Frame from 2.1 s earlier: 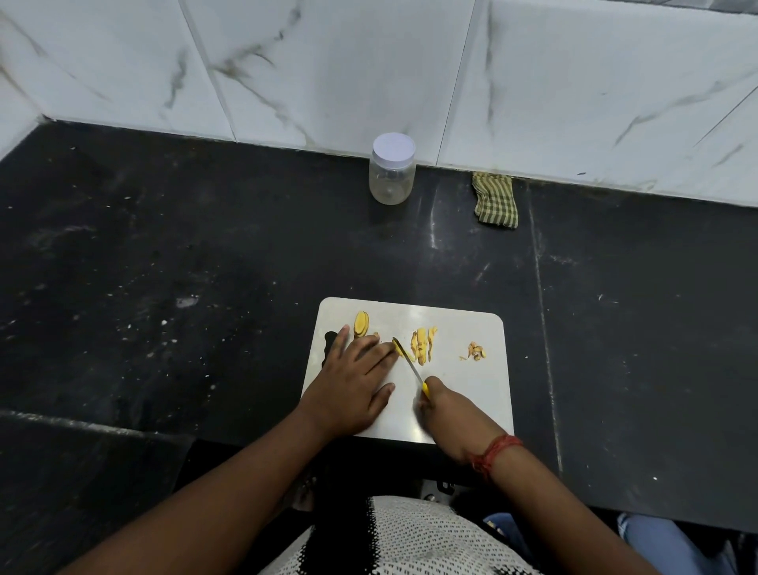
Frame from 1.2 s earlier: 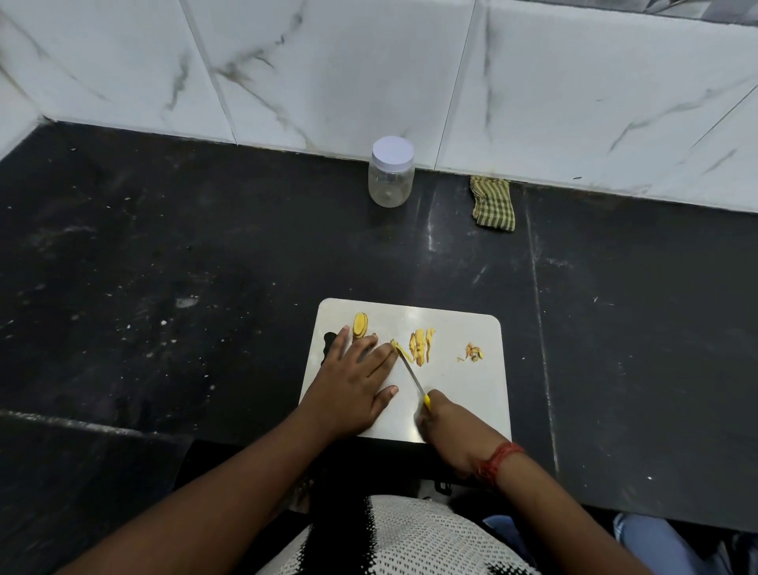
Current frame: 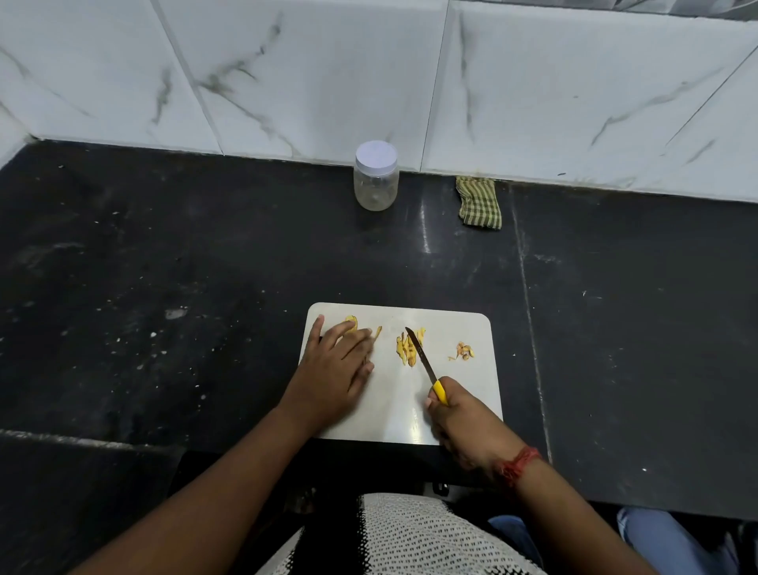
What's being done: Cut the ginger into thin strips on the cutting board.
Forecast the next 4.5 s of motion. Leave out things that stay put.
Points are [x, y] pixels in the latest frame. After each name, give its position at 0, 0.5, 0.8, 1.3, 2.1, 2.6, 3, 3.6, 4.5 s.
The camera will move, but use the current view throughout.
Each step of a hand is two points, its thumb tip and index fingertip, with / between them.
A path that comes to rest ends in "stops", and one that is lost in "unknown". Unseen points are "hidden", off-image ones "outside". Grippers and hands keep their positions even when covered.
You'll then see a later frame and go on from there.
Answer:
yellow-handled knife: [429, 369] [426, 368] [427, 367] [423, 374] [426, 385] [422, 383] [419, 381] [407, 383] [407, 378]
narrow ginger piece: [378, 333] hidden hidden hidden [380, 354] [375, 349] [374, 345] [383, 349] [385, 346]
left hand: [368, 363]/[370, 339] [393, 366]/[388, 340] [382, 364]/[380, 339] [364, 386]/[366, 365] [375, 389]/[376, 360] [374, 384]/[368, 358] [381, 379]/[372, 353] [372, 379]/[370, 358] [384, 387]/[382, 358]
right hand: [427, 395]/[436, 408] [424, 394]/[432, 406] [426, 395]/[435, 408] [420, 402]/[430, 416] [423, 413]/[436, 425] [418, 411]/[431, 424] [416, 410]/[428, 423] [405, 406]/[416, 420] [410, 403]/[412, 409]

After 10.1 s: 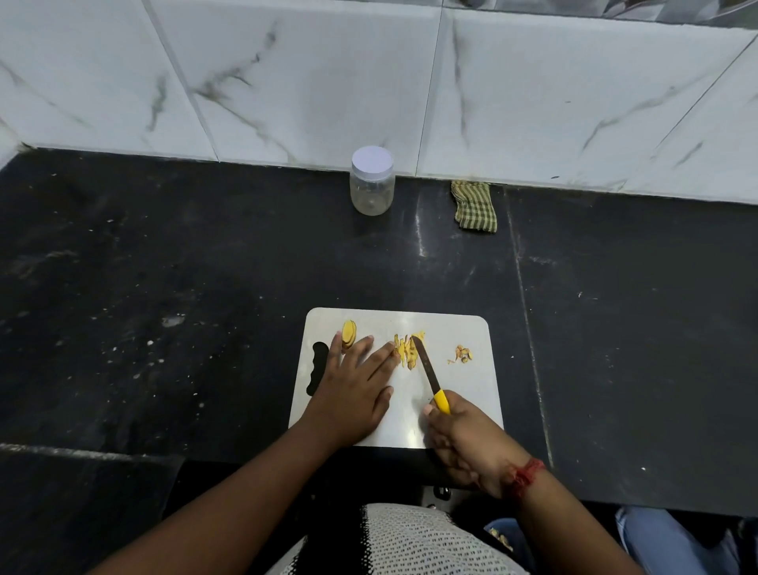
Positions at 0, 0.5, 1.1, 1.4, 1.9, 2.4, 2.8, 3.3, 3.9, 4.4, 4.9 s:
yellow-handled knife: [431, 377] [427, 368] [425, 373] [424, 376] [430, 385] [405, 379] [397, 374] [397, 377] [414, 401] [410, 397] [409, 383]
oval ginger slice: [348, 331] [348, 330] [347, 317] [383, 357] [373, 370] [381, 358] stops
left hand: [388, 388]/[391, 357] [353, 332]/[339, 318] [348, 321]/[343, 312] [393, 353]/[388, 344] [374, 382]/[366, 369] [381, 400]/[375, 365] stops
right hand: [424, 405]/[434, 417] [419, 397]/[429, 410] [418, 402]/[429, 417] [418, 406]/[429, 418] [421, 413]/[433, 428] [404, 399]/[407, 414] [402, 398]/[404, 406] [422, 426]/[410, 409] [443, 443]/[435, 439] [423, 424]/[425, 431] [416, 410]/[415, 416]

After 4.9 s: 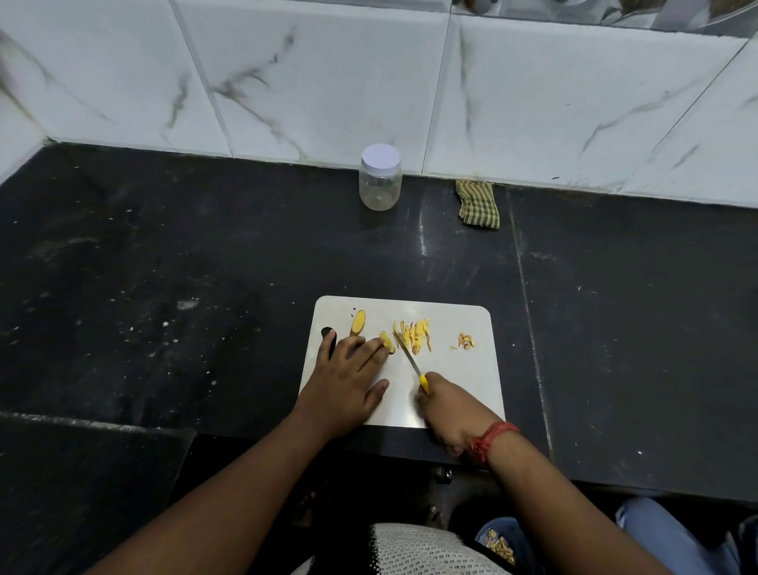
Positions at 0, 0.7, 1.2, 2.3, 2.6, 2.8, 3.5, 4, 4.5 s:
yellow-handled knife: [413, 364] [403, 357] [400, 353] [412, 366] [418, 371] [419, 366] [400, 355] [402, 364] [415, 386]
right hand: [420, 389]/[419, 396] [412, 385]/[411, 389] [417, 398]/[413, 389] [420, 391]/[422, 397] [424, 409]/[425, 407] [420, 401]/[425, 400] [407, 383]/[407, 388] [413, 392]/[411, 395] [431, 416]/[428, 419]

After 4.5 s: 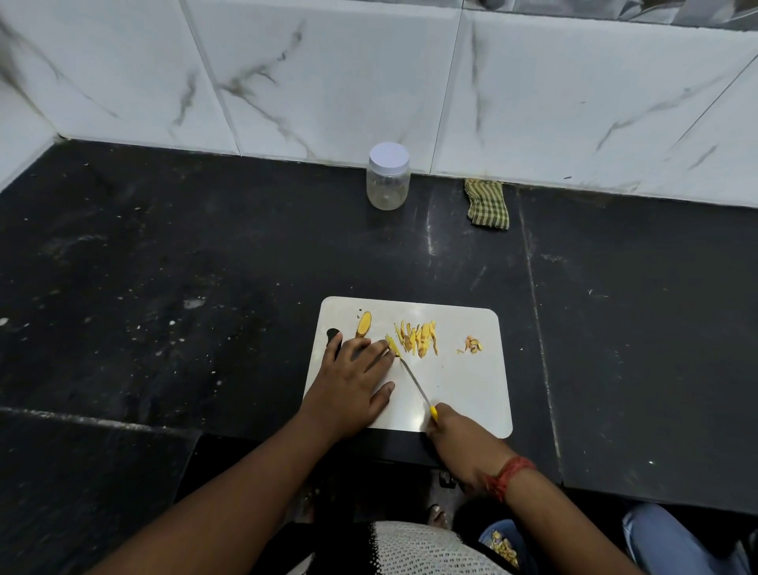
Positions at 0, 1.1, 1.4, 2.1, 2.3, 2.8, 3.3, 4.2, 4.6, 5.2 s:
yellow-handled knife: [420, 390] [407, 363] [406, 364] [417, 384] [421, 389] [417, 370] [406, 367] [408, 370] [415, 382] [413, 374]
right hand: [436, 421]/[433, 423] [412, 389]/[412, 390] [413, 390]/[413, 394] [429, 412]/[426, 415] [433, 418]/[429, 421] [421, 397]/[424, 402] [411, 393]/[413, 396] [413, 399]/[417, 404] [424, 413]/[423, 415] [416, 400]/[421, 408]

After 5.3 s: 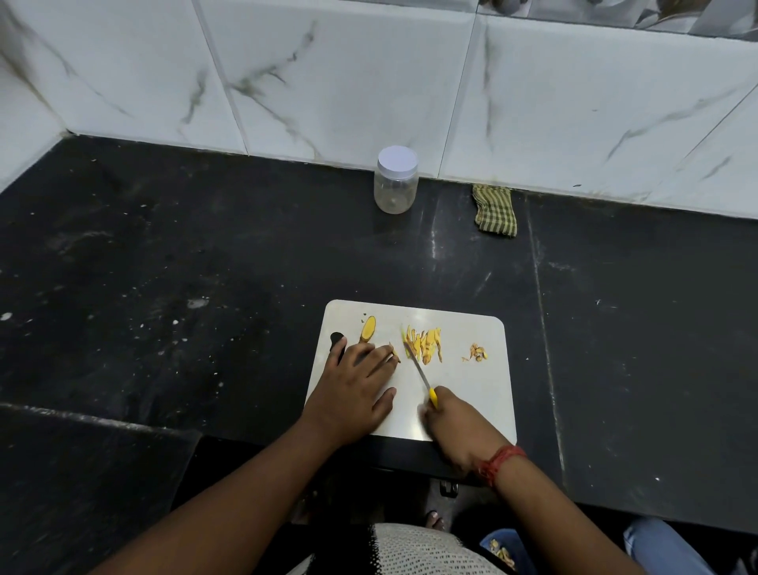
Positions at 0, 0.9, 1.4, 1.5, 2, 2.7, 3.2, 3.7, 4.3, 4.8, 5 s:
yellow-handled knife: [422, 375] [411, 376] [429, 369] [432, 365] [433, 345] [433, 348] [418, 353] [409, 354] [403, 356] [402, 356] [405, 363]
oval ginger slice: [368, 327] [368, 327] [368, 327] [368, 327] [369, 325] [393, 340] stops
left hand: [392, 388]/[392, 362] [392, 389]/[391, 363] [397, 377]/[393, 358] [401, 370]/[397, 354] [369, 335]/[363, 325] [397, 336]/[389, 335] [385, 362]/[381, 349] [390, 370]/[388, 344] [385, 370]/[386, 349] [379, 368]/[385, 350] [374, 368]/[384, 351]
right hand: [422, 402]/[427, 410] [413, 402]/[418, 409] [428, 393]/[434, 405] [431, 389]/[438, 402] [437, 373]/[439, 382] [435, 374]/[440, 384] [418, 376]/[424, 384] [411, 378]/[412, 381] [405, 382]/[411, 385] [407, 383]/[411, 384] [413, 394]/[415, 395]

